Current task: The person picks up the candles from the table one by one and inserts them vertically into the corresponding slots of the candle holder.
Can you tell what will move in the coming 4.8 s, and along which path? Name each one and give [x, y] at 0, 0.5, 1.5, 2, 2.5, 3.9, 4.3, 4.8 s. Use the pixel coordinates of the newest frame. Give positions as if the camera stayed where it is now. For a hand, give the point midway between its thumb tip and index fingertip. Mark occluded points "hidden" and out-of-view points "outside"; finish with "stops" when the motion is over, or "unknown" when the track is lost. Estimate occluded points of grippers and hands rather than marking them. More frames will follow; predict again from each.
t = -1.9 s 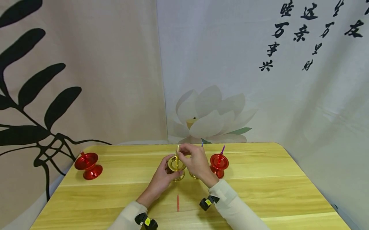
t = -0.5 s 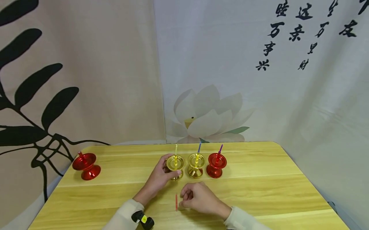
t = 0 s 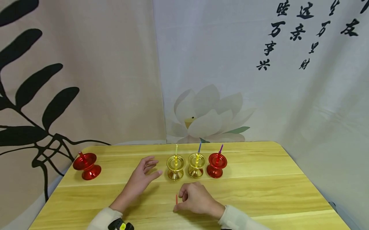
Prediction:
red metal candle holder: [87, 165] [87, 165] [87, 165] [88, 165] [88, 165] [101, 166] [107, 166] [115, 165]
left hand: [155, 163] [118, 157] [72, 157] [79, 154] [80, 156] [98, 158] [105, 159] [113, 159]

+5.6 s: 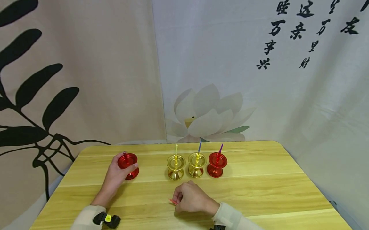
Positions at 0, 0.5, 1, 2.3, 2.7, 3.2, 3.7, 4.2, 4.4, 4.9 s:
red metal candle holder: [129, 165] [135, 164] [141, 164] [152, 165] stops
thin orange-red candle: [173, 202] [173, 202] [173, 200] [164, 174] [160, 167] [156, 156] [153, 151] stops
left hand: [127, 159] [133, 159] [140, 159] [151, 160] [152, 161] stops
right hand: [172, 207] [172, 206] [172, 205] [163, 179] [158, 170] [153, 158] [149, 149] stops

